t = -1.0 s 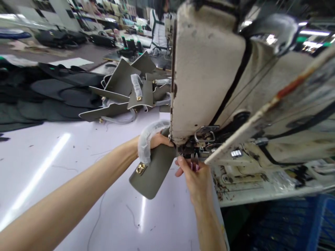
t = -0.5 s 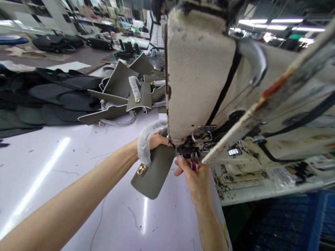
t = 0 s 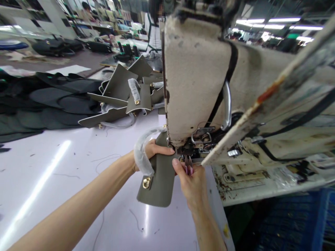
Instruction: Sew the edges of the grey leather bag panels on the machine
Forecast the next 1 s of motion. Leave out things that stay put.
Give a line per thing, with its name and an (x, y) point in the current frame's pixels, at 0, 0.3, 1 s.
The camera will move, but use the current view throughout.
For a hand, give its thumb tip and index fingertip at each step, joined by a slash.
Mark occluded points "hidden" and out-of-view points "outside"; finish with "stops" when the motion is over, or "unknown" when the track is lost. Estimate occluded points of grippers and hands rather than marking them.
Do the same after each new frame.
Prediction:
grey leather panel with wrapped handle: (158, 171) (168, 173) (167, 167)
pink thread snips: (188, 167) (195, 169) (195, 169)
right hand: (176, 161)/(175, 178) (177, 163)/(176, 173) (180, 165)/(182, 179)

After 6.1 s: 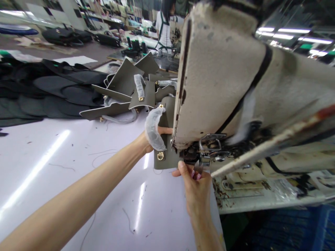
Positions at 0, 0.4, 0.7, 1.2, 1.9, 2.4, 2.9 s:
grey leather panel with wrapped handle: (165, 138) (164, 134) (161, 138) (160, 144) (151, 155) (137, 168) (148, 175)
pink thread snips: (197, 172) (181, 174) (182, 172) (183, 174) (189, 174) (190, 184) (196, 177)
right hand: (181, 163)/(175, 172) (173, 159)/(166, 166) (173, 158)/(165, 167) (173, 160)/(168, 177) (176, 162)/(177, 180) (179, 172)/(184, 190) (181, 169)/(188, 187)

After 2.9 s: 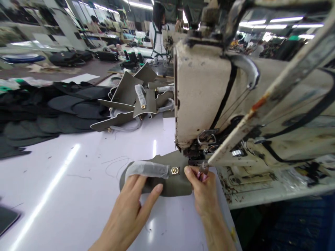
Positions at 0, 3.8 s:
grey leather panel with wrapped handle: (157, 175) (147, 194)
pink thread snips: (202, 173) (193, 170)
right hand: (187, 167)/(195, 183) (182, 159)/(175, 164)

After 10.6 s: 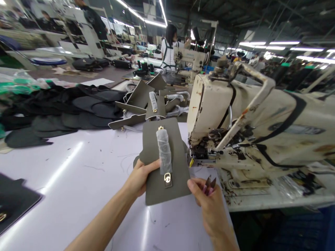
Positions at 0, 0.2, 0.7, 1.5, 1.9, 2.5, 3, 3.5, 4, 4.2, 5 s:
grey leather panel with wrapped handle: (165, 160) (169, 153) (176, 145) (176, 137) (177, 132) (177, 132) (174, 131) (175, 142) (170, 134) (170, 134) (158, 150)
pink thread snips: (209, 186) (206, 182) (207, 171) (203, 171) (201, 169) (201, 170) (200, 169) (198, 170) (196, 169) (196, 168) (201, 172)
left hand: (165, 161)/(163, 157) (169, 154)/(167, 150) (174, 144)/(175, 146) (175, 142)/(175, 140) (175, 138)/(175, 139) (175, 137)/(176, 137) (173, 137)/(174, 138) (175, 138)/(174, 143) (171, 138)/(171, 143) (170, 139)/(171, 142) (166, 159)/(164, 154)
right hand: (189, 183)/(186, 189) (188, 176)/(187, 183) (193, 163)/(190, 172) (189, 160)/(183, 169) (189, 159)/(182, 168) (190, 159)/(183, 169) (189, 158)/(182, 168) (188, 158)/(180, 166) (188, 156)/(181, 163) (186, 156)/(180, 163) (189, 160)/(186, 169)

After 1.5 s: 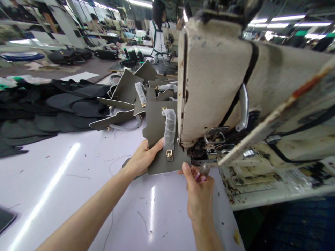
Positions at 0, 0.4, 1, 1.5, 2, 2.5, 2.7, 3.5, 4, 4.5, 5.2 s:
grey leather panel with wrapped handle: (126, 164) (126, 164) (126, 164) (126, 164) (126, 164) (126, 164) (126, 164) (126, 164) (126, 164) (126, 164) (163, 149)
grey leather panel with wrapped handle: (165, 138) (165, 131) (165, 131) (162, 131) (164, 145) (157, 134) (157, 135) (141, 157) (136, 181) (145, 187) (135, 199)
pink thread snips: (202, 175) (200, 173) (200, 173) (199, 173) (196, 173) (194, 173) (194, 171) (200, 175) (203, 179) (205, 173) (172, 195)
left hand: (167, 141)/(168, 139) (167, 137)/(168, 137) (166, 136)/(168, 136) (164, 136)/(166, 137) (166, 137)/(166, 142) (162, 138)/(163, 143) (160, 139)/(162, 141) (156, 164)/(155, 156) (168, 183)/(165, 178) (176, 186)/(178, 207) (159, 150)/(159, 151)
right hand: (185, 163)/(179, 173) (185, 162)/(178, 172) (186, 162)/(178, 173) (185, 160)/(178, 172) (184, 160)/(175, 170) (183, 158)/(175, 166) (182, 158)/(175, 165) (185, 162)/(182, 173) (188, 169)/(188, 186) (191, 162)/(189, 174) (181, 177)/(162, 186)

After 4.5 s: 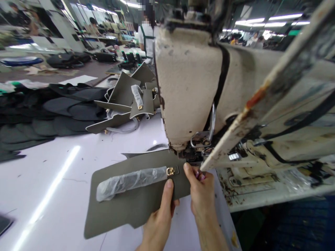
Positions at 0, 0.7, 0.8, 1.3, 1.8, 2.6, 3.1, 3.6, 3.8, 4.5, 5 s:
grey leather panel with wrapped handle: (147, 151) (159, 152) (159, 149) (143, 149) (144, 151) (128, 91) stops
grey leather panel with wrapped handle: (137, 192) (123, 205) (123, 205) (123, 205) (123, 205) (123, 205) (153, 188) (157, 184) (156, 185) (155, 182) (152, 182)
pink thread snips: (200, 175) (164, 200) (158, 189) (161, 168) (159, 170) (181, 200) (195, 184) (201, 179) (204, 178) (204, 176) (207, 179)
left hand: (172, 189)/(174, 210) (156, 152)/(155, 154) (152, 149)/(150, 152) (139, 150)/(139, 152) (137, 150)/(135, 154) (142, 124)/(147, 114) (183, 206)/(195, 211) (177, 194)/(183, 206) (177, 193)/(184, 207) (172, 186)/(182, 199) (175, 187)/(175, 202)
right hand: (186, 165)/(184, 177) (172, 180)/(155, 190) (167, 169)/(148, 176) (168, 153)/(156, 153) (167, 155)/(156, 154) (165, 194)/(164, 197) (182, 178)/(187, 193) unknown

